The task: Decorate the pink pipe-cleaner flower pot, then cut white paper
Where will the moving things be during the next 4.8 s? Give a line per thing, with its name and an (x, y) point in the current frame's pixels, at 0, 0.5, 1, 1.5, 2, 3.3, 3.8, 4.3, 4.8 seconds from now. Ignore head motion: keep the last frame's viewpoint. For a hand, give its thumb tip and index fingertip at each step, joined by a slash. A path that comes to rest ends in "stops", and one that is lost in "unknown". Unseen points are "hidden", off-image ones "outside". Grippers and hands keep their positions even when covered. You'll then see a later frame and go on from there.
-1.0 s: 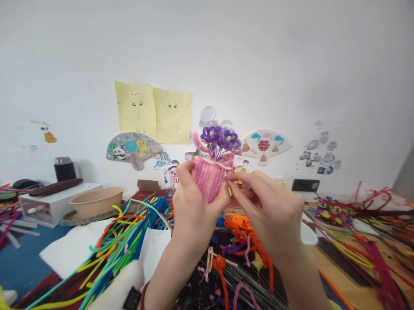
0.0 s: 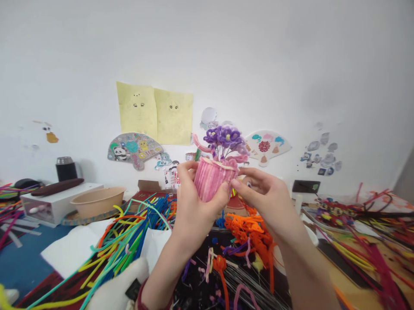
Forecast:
pink pipe-cleaner flower pot with purple flowers: (216, 168) (219, 169) (224, 171) (237, 176) (242, 176) (244, 173) (242, 175) (243, 178) (244, 178)
left hand: (227, 184)/(203, 169) (227, 187)/(205, 169) (225, 182)/(210, 170) (216, 188)/(215, 184) (222, 194)/(224, 185) (222, 192)/(223, 185) (223, 191)/(224, 189) (222, 191)/(227, 190) (228, 193)/(227, 191)
right hand: (229, 183)/(234, 175) (224, 188)/(229, 172) (222, 187)/(221, 167) (222, 186)/(229, 178) (225, 188)/(240, 184) (226, 188)/(244, 183) (223, 190)/(241, 184) stops

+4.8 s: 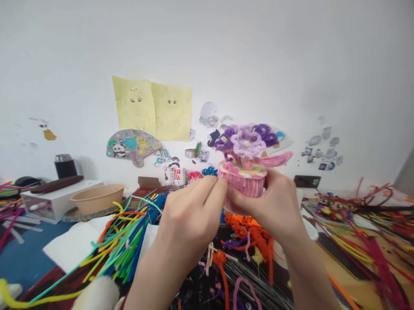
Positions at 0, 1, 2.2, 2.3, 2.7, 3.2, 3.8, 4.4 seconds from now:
pink pipe-cleaner flower pot with purple flowers: (243, 173) (243, 175) (247, 171) (247, 169) (257, 166) (255, 166) (249, 164) (241, 166)
left hand: (227, 188)/(226, 186) (219, 191)/(240, 185) (228, 191)/(229, 195) (224, 189)/(227, 194) (226, 186)/(227, 189) (228, 185)/(230, 196) (226, 189)/(229, 186) (217, 188)/(223, 192)
right hand: (225, 187)/(238, 179) (241, 187)/(230, 173) (224, 194)/(229, 184) (222, 191)/(228, 179) (227, 184)/(238, 174) (223, 185)/(240, 175) (228, 181)/(240, 175) (222, 186)/(236, 178)

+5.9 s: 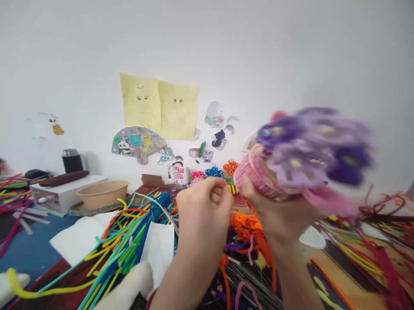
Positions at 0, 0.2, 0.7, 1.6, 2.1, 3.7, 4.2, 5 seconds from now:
pink pipe-cleaner flower pot with purple flowers: (258, 167) (273, 163) (255, 165) (234, 175) (227, 210) (210, 239) (205, 243) (204, 233)
left hand: (221, 188)/(227, 193) (223, 180)/(228, 179) (227, 187)/(231, 189) (218, 194)/(216, 199) (210, 227)/(209, 227) unknown

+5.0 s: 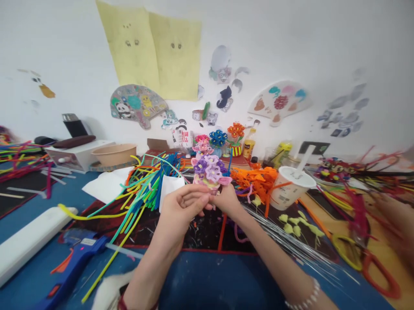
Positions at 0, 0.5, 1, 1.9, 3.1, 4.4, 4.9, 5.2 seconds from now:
pink pipe-cleaner flower pot with purple flowers: (208, 179) (214, 184) (215, 188) (210, 192) stops
left hand: (214, 197)/(210, 192) (206, 185)/(206, 189) (204, 188)/(202, 200) (210, 200)/(213, 193) (207, 203)/(212, 203) (212, 203)/(200, 182) (212, 203)/(202, 185) (212, 204)/(201, 185)
right hand: (199, 197)/(206, 184) (203, 197)/(206, 184) (207, 199)/(208, 186) (205, 207)/(211, 196) (205, 203)/(206, 188) (224, 192)/(226, 187) (226, 188)/(223, 187) (224, 189)/(223, 191)

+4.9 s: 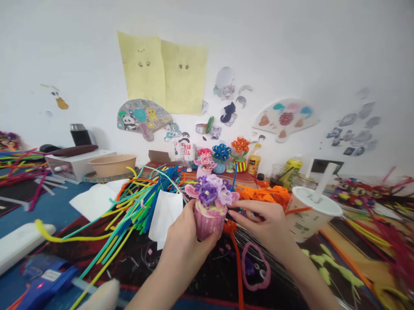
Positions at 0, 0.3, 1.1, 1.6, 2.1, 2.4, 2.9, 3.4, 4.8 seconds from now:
pink pipe-cleaner flower pot with purple flowers: (211, 209) (211, 209) (209, 222) (208, 217) stops
left hand: (214, 228)/(203, 204) (214, 229)/(202, 205) (194, 237)/(190, 222) (214, 229)/(218, 230) (214, 232)/(220, 232) (215, 229)/(221, 230) (211, 229)/(216, 234) (231, 240)/(241, 237) (200, 251)/(196, 243)
right hand: (231, 211)/(228, 209) (229, 211)/(227, 214) (237, 211)/(238, 218) (220, 223)/(218, 229) (218, 229)/(211, 234) (218, 228)/(213, 238) (218, 228)/(215, 233) (244, 197)/(250, 211) (251, 201)/(249, 207)

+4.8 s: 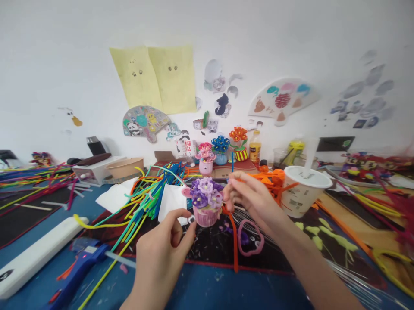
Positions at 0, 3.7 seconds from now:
right hand: (229, 180)/(230, 186) (187, 223)/(190, 236)

